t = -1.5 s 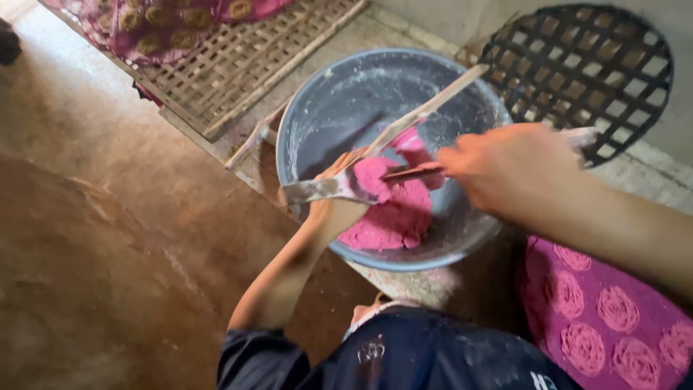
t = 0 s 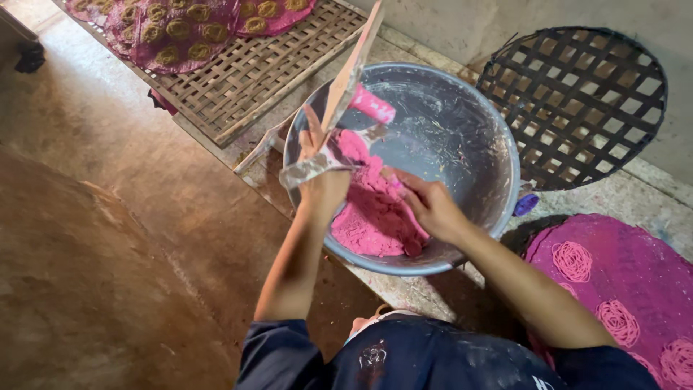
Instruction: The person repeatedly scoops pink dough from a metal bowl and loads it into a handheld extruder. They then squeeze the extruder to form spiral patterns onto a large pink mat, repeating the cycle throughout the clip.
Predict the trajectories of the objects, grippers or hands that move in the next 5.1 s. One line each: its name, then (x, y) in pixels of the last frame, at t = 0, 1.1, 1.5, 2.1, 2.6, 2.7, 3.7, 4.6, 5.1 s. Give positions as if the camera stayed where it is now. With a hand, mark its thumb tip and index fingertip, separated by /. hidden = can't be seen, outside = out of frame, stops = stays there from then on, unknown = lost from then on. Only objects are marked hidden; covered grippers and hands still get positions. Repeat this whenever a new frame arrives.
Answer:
wooden handheld dough extruder: (338, 146) (530, 306) (605, 301) outside outside outside (675, 269) outside outside
round pink mat with dough spirals: (617, 298) (617, 298) (617, 298) (603, 280) (605, 267) (627, 251) stops
stack of round pink mesh mats: (609, 298) (609, 298) (609, 298) (643, 297) (601, 280) (617, 257) stops
left hand: (349, 159)/(311, 110) (557, 337)/(564, 320) (586, 311)/(597, 282) (501, 264)/(497, 231) (566, 177)/(565, 176) (612, 181)/(620, 176) (605, 189)/(618, 190) (619, 177)/(634, 181) (604, 283)/(612, 266)
right hand: (410, 197)/(401, 177) (591, 349)/(595, 313) outside/(601, 353) outside outside outside outside outside outside

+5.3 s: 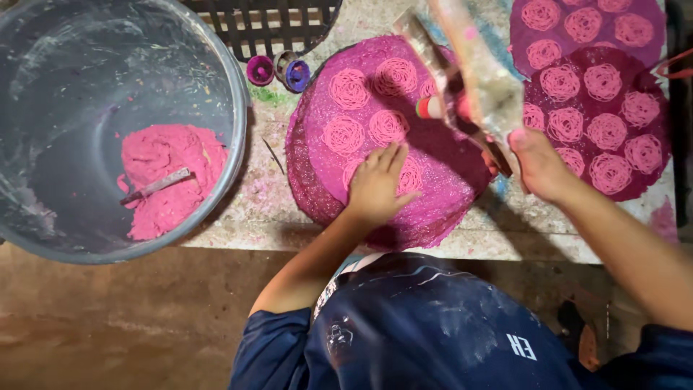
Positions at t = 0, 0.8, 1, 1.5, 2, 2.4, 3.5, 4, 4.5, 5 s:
wooden handheld dough extruder: (476, 97) (531, 134) (530, 126) (443, 113) (360, 132) (356, 127) (359, 113) (376, 99) (433, 93) (459, 91)
round pink mat with dough spirals: (392, 135) (392, 135) (388, 142) (385, 151) (381, 140) stops
stack of round pink mesh mats: (390, 144) (390, 144) (383, 155) (379, 153) (374, 140) stops
left hand: (410, 188)/(403, 145) (259, 192)/(256, 187) (346, 221)/(310, 201) (302, 125)/(286, 93) (244, 103)/(274, 109) (251, 103)/(274, 108) (261, 84)/(291, 82) (335, 184)/(335, 159) (356, 153)/(362, 151) (350, 153)/(348, 152)
right hand: (515, 131)/(487, 143) (585, 192)/(492, 169) (576, 189)/(492, 168) (486, 139)/(457, 168) (406, 137)/(415, 155) (399, 131)/(418, 148) (402, 122)/(413, 138) (418, 115)/(432, 135) (482, 117)/(464, 140) (510, 125)/(478, 145)

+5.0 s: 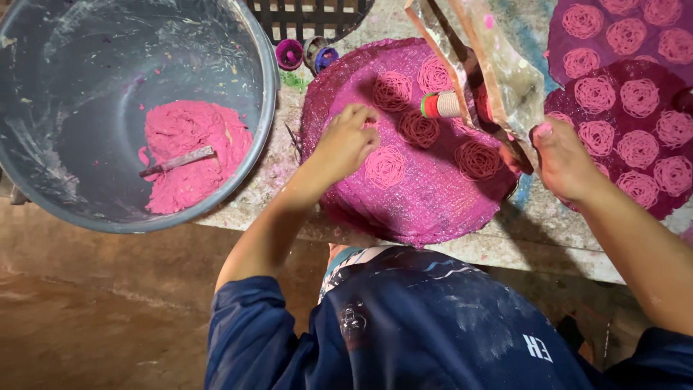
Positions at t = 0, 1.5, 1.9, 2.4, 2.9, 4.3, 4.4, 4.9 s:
wooden handheld dough extruder: (493, 92) (453, 114) (456, 115) (450, 111) (463, 95) outside outside outside
flat dough spatula: (178, 161) (178, 161) (178, 161) (178, 161) (178, 161) (178, 161) (166, 196) (166, 171)
left hand: (373, 148)/(372, 147) (374, 61)/(382, 77) (377, 64)/(383, 80) (367, 98)/(404, 105) (376, 171)/(386, 134) (46, 257)/(22, 232) (22, 252)/outside (28, 258)/outside
right hand: (546, 129)/(506, 148) (493, 121)/(496, 129) (497, 121)/(508, 148) (488, 125)/(500, 145) (498, 125)/(486, 132) (128, 199)/(111, 184) (155, 214)/(150, 200) (157, 198)/(170, 191)

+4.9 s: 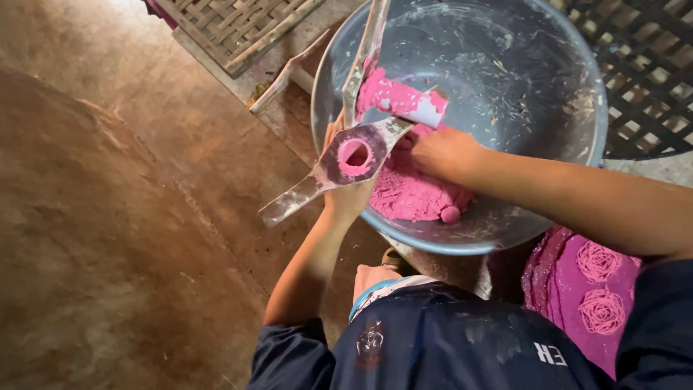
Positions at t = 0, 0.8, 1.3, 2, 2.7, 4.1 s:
wooden handheld dough extruder: (360, 135) (360, 112) (399, 148) (366, 113) (334, 65) outside
flat dough spatula: (409, 146) (466, 143) (449, 152) (402, 104) (424, 157) (476, 118)
left hand: (383, 148)/(370, 134) (378, 127)/(358, 80) (422, 168)/(415, 124) (386, 123)/(365, 79) (347, 94)/(309, 55) (649, 252)/outside
right hand: (426, 162)/(432, 164) (511, 160)/(490, 155) (492, 160)/(471, 148) (479, 153)/(461, 115) (442, 174)/(431, 157) outside/(683, 319)

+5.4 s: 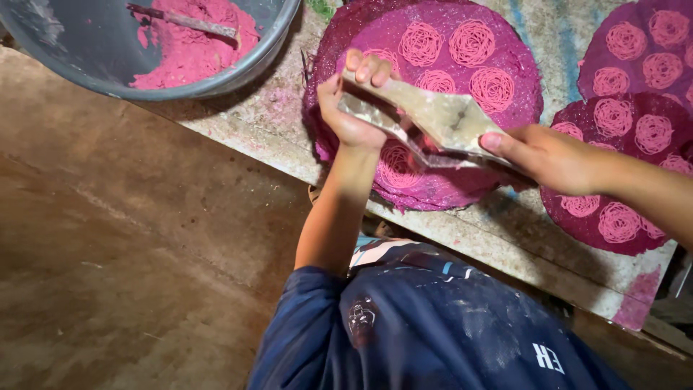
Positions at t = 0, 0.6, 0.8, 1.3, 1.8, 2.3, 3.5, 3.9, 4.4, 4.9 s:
wooden handheld dough extruder: (439, 125) (441, 109) (441, 112) (494, 93) (590, 7) (533, 27) (573, 50) (573, 50) (573, 50) (562, 48)
round pink mat with dough spirals: (435, 106) (435, 106) (435, 106) (435, 106) (435, 106) (435, 106) (418, 115) (547, 171) (577, 208) (590, 211)
left hand: (333, 74)/(348, 70) (334, 50)/(367, 42) (368, 91)/(391, 90) (372, 185)/(391, 159) (350, 139)/(348, 119) (356, 125)/(341, 108) (376, 91)/(369, 88) (554, 123)/(549, 115) (611, 136)/(621, 116) (375, 134)/(371, 116)
right hand: (482, 138)/(497, 174) (488, 125)/(486, 147) (487, 130)/(477, 146) (548, 128)/(501, 145) (573, 50)/(590, 55) (544, 56)/(558, 41) (531, 117)/(533, 109) outside (670, 260)/(688, 257) (563, 84)/(582, 56)

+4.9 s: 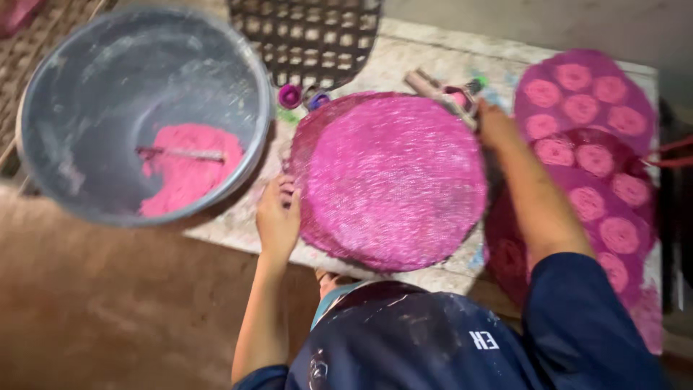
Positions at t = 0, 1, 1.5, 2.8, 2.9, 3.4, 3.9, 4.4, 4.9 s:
wooden handheld dough extruder: (453, 97) (292, 159) (285, 157) (314, 121) (320, 115) (309, 119) (303, 118) (301, 112) (321, 98)
left hand: (300, 190)/(293, 177) (215, 133)/(241, 141) (207, 131)/(234, 138) (302, 186)/(303, 158) (301, 192)/(298, 168) (251, 79)/(266, 91) (254, 82)/(264, 97) (251, 74)/(259, 89) (282, 72)/(295, 72)
right hand: (475, 123)/(483, 99) (354, 161)/(390, 190) (351, 157)/(382, 185) (368, 127)/(385, 152) (375, 122)/(388, 151) (358, 119)/(379, 143) (348, 120)/(366, 138) (346, 112)/(368, 134) (363, 102)/(386, 124)

